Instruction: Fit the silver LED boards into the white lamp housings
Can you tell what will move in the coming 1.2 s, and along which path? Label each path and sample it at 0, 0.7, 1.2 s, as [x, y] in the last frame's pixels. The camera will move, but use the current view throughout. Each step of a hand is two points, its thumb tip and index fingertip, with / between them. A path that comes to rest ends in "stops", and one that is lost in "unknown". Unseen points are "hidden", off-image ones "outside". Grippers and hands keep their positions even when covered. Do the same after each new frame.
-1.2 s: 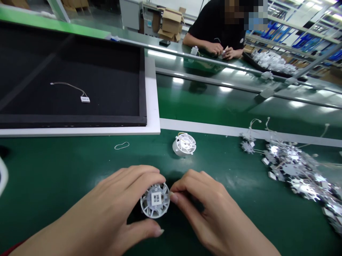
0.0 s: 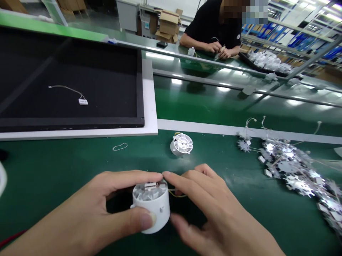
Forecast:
white round lamp housing: [152, 207] [146, 195] [147, 199]
silver star-shaped LED board: [150, 190] [143, 177] [144, 180]
left hand: [147, 208]/[149, 178] [153, 196]/[147, 176] [152, 193]/[148, 177]
right hand: [173, 206]/[162, 177] [183, 188]/[176, 174] [224, 168]/[210, 152]

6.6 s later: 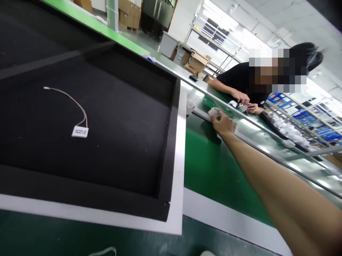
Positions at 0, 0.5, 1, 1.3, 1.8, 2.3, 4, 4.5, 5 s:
white round lamp housing: [215, 114] [226, 118] [226, 118] [226, 118] [226, 118] [226, 118] [226, 118] hidden hidden
white round lamp housing: [189, 107] [190, 109] [209, 165] hidden hidden hidden hidden hidden hidden
right hand: [212, 115]/[217, 112] [185, 109]/[188, 105] [216, 196]/[214, 161] unknown

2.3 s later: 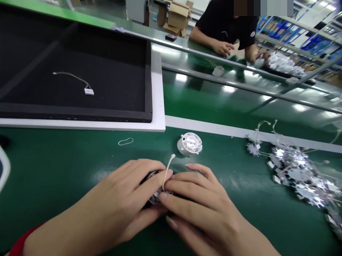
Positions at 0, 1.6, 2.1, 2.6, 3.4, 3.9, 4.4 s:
white round lamp housing: [158, 189] hidden hidden [152, 184] stops
silver star-shaped LED board: hidden hidden [255, 125] [183, 182] [168, 193] [177, 200] [182, 223]
right hand: [168, 213]/[156, 203] [239, 143]/[242, 134] [285, 130]/[265, 122] [245, 193]/[205, 167] [198, 197]/[190, 190] [208, 209]/[183, 217] [187, 228]/[179, 205]

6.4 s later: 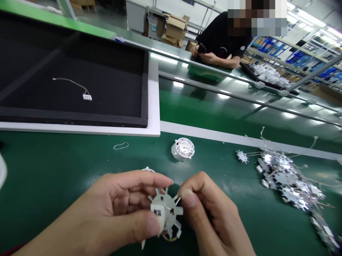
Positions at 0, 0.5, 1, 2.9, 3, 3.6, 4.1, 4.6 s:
white round lamp housing: [148, 173] [148, 173] [148, 173] [155, 190] [155, 190] [152, 189] stops
silver star-shaped LED board: [166, 212] [151, 206] [138, 193] hidden [245, 231] [173, 178] [164, 180] [154, 189]
left hand: [171, 210]/[170, 169] [141, 203]/[152, 178] [128, 184]/[137, 166] [155, 190]/[168, 172] [153, 186]/[168, 165] [155, 192]/[165, 161] [153, 192]/[164, 164] [152, 197]/[164, 177]
right hand: [182, 188]/[183, 213] [180, 188]/[170, 204] [202, 169]/[186, 178] unknown

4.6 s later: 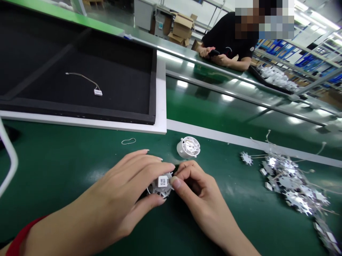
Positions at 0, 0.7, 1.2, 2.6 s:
white round lamp housing: [160, 185] [157, 183] [156, 185] [151, 187]
silver star-shaped LED board: [162, 183] [159, 182] [158, 183] [159, 176]
left hand: [162, 190]/[173, 172] [159, 188]/[173, 169] [160, 191]/[170, 171] [157, 184]/[161, 166]
right hand: [171, 176]/[177, 191] [168, 175]/[177, 190] [171, 176]/[174, 189] [177, 199]/[169, 172]

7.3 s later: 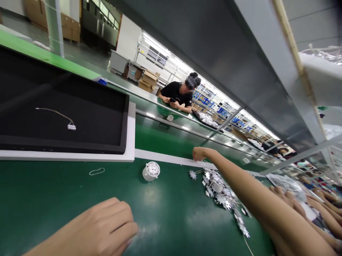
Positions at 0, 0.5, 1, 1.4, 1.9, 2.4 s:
silver star-shaped LED board: hidden [169, 150] [115, 206] [122, 176] [126, 188] [132, 193]
left hand: [122, 224]/[131, 246] [122, 220]/[134, 234] [128, 215]/[130, 164] [119, 171]/[134, 171] [135, 180]/[133, 216] [138, 190]/[141, 184]
right hand: [188, 157]/[189, 154] [176, 139]/[179, 139] [142, 150]/[148, 154] [149, 148]/[151, 151] [140, 199]/[132, 184] [145, 199]/[137, 202]

